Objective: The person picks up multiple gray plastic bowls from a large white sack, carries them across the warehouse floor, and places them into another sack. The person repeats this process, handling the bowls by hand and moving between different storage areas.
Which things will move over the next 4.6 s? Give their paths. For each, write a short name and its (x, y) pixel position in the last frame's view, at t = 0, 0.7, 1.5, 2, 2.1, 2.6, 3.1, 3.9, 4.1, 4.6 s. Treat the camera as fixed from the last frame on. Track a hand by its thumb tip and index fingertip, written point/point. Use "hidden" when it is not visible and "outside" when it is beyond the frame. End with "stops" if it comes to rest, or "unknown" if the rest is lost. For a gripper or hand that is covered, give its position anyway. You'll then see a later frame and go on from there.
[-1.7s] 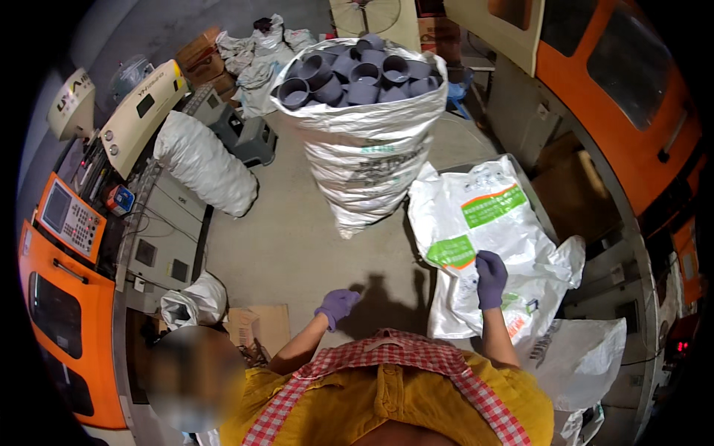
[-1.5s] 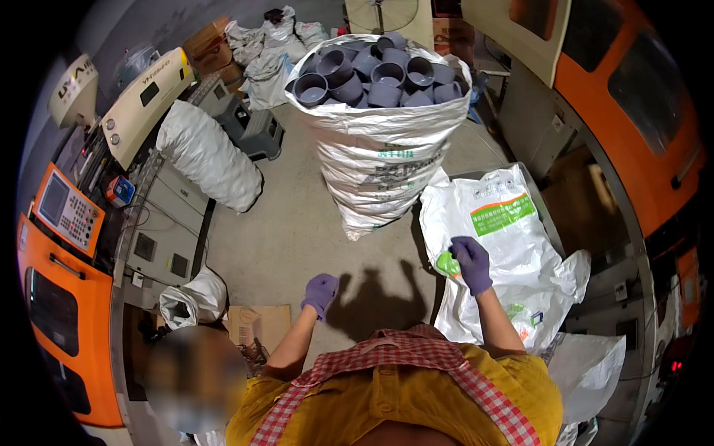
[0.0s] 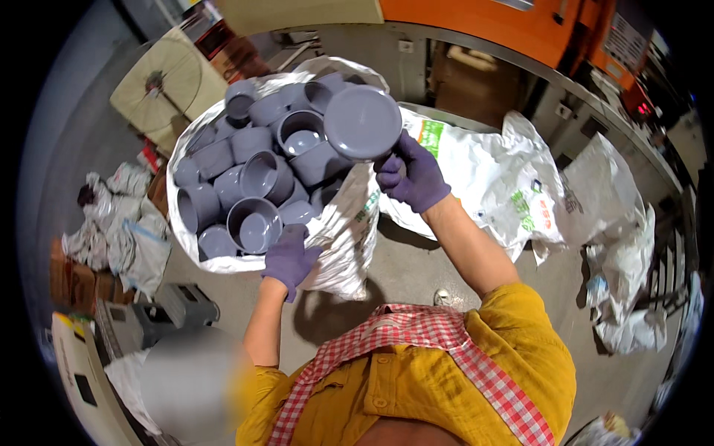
gray plastic bowl: (363, 123) (447, 154) (570, 230) (526, 215) (496, 229) (477, 269) (547, 309) (540, 313) (532, 307) (573, 200)
gray plastic bowl: hidden hidden hidden hidden hidden hidden hidden (549, 221) (552, 218) (614, 178)
left hand: (317, 248)/(304, 233) (298, 237)/(306, 225) (553, 252)/(566, 231) (523, 216)/(520, 215) (498, 226)/(493, 225) (483, 272)/(474, 272) (529, 271)/(521, 275) (527, 287)/(521, 293) (525, 285)/(519, 290) (573, 211)/(570, 205)
right hand: (401, 129)/(396, 143) (474, 169)/(474, 179) (569, 246)/(566, 245) (585, 238)/(580, 238) (597, 229)/(592, 229) (596, 178)/(594, 178) (558, 223)/(556, 226) (560, 216)/(556, 221) (565, 218)/(558, 219) (625, 178)/(616, 168)

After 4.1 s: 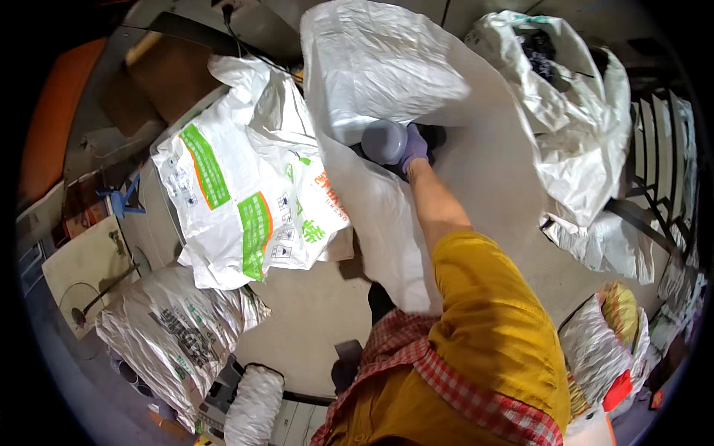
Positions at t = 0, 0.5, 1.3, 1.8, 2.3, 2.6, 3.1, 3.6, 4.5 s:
gray plastic bowl: (348, 352) (283, 298) (265, 397) (337, 422) (541, 413) (578, 391) (613, 361) (647, 317) (673, 264)
gray plastic bowl: (384, 142) (391, 174) (372, 339) (463, 432) (573, 434) (589, 417) (613, 365) (651, 316) (682, 251)
left hand: (333, 329)/(335, 328) (289, 322)/(281, 313) (271, 413)/(255, 395) (326, 432)/(322, 419) (510, 425)/(523, 417) (559, 401)/(569, 394) (613, 356)/(628, 356) (622, 308)/(622, 305) (678, 259)/(677, 256)
right hand: (409, 127)/(399, 130) (460, 142)/(393, 121) (473, 344)/(416, 314) (532, 432)/(525, 420) (549, 443)/(561, 433) (568, 425)/(574, 423) (602, 369)/(604, 368) (631, 348)/(631, 347) (672, 301)/(671, 299)

